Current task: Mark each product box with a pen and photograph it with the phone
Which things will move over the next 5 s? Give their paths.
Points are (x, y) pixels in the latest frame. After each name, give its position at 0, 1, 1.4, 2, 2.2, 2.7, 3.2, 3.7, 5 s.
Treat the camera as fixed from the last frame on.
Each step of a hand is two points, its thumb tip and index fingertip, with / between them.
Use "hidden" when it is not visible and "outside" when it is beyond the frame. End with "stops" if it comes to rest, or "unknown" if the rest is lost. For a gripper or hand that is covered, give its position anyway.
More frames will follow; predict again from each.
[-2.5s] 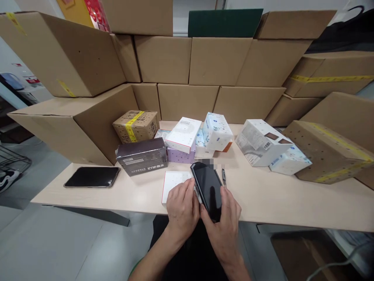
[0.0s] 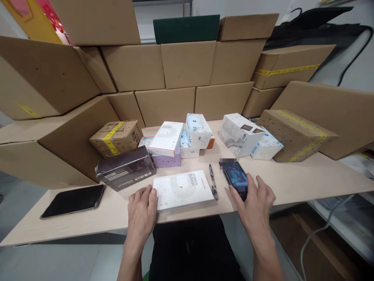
white power bank box: (183, 190) (331, 134) (271, 129) (274, 126) stops
blue and white Manhua tissue pack: (199, 130) (199, 130) (199, 130) (198, 128) (211, 157) (180, 185) (183, 184) (183, 184) (181, 180)
black and clear pen: (213, 181) (213, 181) (213, 181) (213, 181) (213, 181) (213, 181) (214, 174) (213, 169) (221, 168)
left hand: (153, 190)/(155, 185) (176, 194)/(175, 182) (180, 195)/(181, 186) (177, 195)/(179, 186) (170, 192)/(169, 182) (161, 187)/(160, 179) (167, 194)/(167, 183) (177, 195)/(177, 183) (169, 193)/(165, 177)
right hand: (230, 186)/(243, 175) (318, 160)/(349, 160) (274, 133)/(292, 129) (200, 133)/(207, 126) (223, 159)/(222, 148) (199, 184)/(201, 169) (212, 182)/(210, 171) (214, 182)/(208, 173) (210, 186)/(212, 184)

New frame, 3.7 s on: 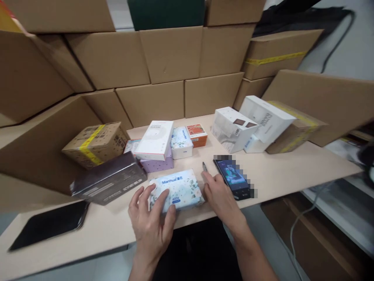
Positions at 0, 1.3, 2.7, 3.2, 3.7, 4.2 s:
blue and white Manhua tissue pack: (175, 191) (174, 187) (190, 196) (184, 197) stops
black and clear pen: (206, 171) (212, 174) (242, 202) (216, 187) stops
left hand: (169, 206)/(169, 192) (161, 204)/(155, 186) (196, 211)/(194, 201) stops
right hand: (209, 184)/(201, 174) (205, 191)/(207, 189) (215, 188)/(208, 182) (195, 186)/(197, 190) stops

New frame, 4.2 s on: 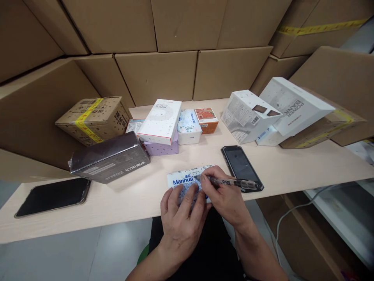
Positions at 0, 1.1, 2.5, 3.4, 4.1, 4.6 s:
black rugged smartphone: (242, 168) (242, 168) (197, 192) (196, 192) (200, 187) (237, 167)
blue and white Manhua tissue pack: (189, 184) (182, 171) (167, 182) (166, 181) (170, 183) (184, 176)
black and clear pen: (227, 182) (211, 172) stops
left hand: (204, 200)/(203, 191) (188, 185)/(187, 176) (187, 211)/(178, 184) (185, 210)/(176, 181) (172, 206)/(161, 183) (158, 184)/(151, 203)
right hand: (202, 176)/(203, 181) (219, 171)/(206, 158) (194, 210)/(218, 183) (193, 209)/(218, 184) (197, 204)/(223, 179) (230, 177)/(256, 161)

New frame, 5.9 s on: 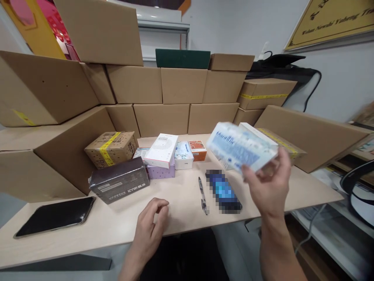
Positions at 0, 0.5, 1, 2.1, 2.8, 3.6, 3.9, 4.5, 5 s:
blue and white Manhua tissue pack: (241, 148) (244, 133) stops
small orange illustrated box: (198, 151) (198, 151) (197, 150) (179, 201) (181, 200) (181, 199) (180, 200) (175, 202) (172, 203)
left hand: (164, 209)/(168, 209) (172, 206)/(173, 203) (172, 210)/(175, 210) (164, 204)/(166, 197) (167, 209)/(167, 196) (166, 210)/(169, 196) (164, 211)/(167, 195) (160, 209)/(160, 194) (158, 209)/(155, 194)
right hand: (240, 174)/(269, 154) (235, 141)/(263, 128) (193, 150)/(193, 142) (180, 218)/(177, 185) (188, 217)/(192, 193) (188, 218)/(195, 195) (187, 218)/(193, 196) (183, 221)/(190, 197) (180, 223)/(188, 197)

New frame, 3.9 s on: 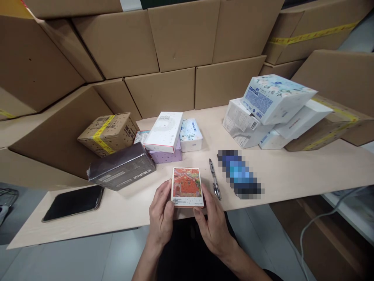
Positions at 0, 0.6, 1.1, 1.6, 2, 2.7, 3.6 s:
small orange illustrated box: (188, 187) (182, 189) (179, 191) (178, 191) (177, 191) (178, 190) (177, 188)
left hand: (170, 201)/(172, 182) (165, 198)/(165, 182) (164, 198)/(160, 181) (164, 196)/(159, 181) stops
right hand: (196, 207)/(202, 184) (191, 210)/(198, 185) (189, 212)/(196, 186) (188, 212)/(195, 185) (189, 211)/(195, 184) (189, 210)/(195, 183) (216, 192)/(208, 181)

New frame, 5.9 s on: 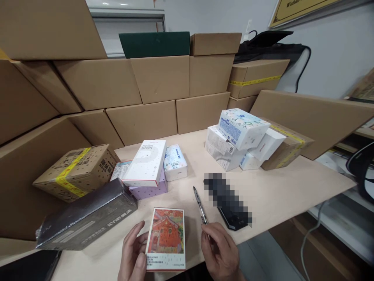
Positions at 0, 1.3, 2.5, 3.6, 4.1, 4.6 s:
black rugged smartphone: (228, 201) (220, 200) (223, 198) (227, 200) stops
left hand: (141, 246)/(140, 223) (144, 245)/(139, 224) (144, 244)/(139, 224) (170, 249)/(146, 228) (170, 252)/(146, 229) (168, 253)/(146, 229)
right hand: (207, 235)/(202, 229) (208, 188)/(214, 169) (219, 210)/(228, 186) (191, 272)/(188, 238) (196, 232)/(193, 219) (208, 229)/(194, 210)

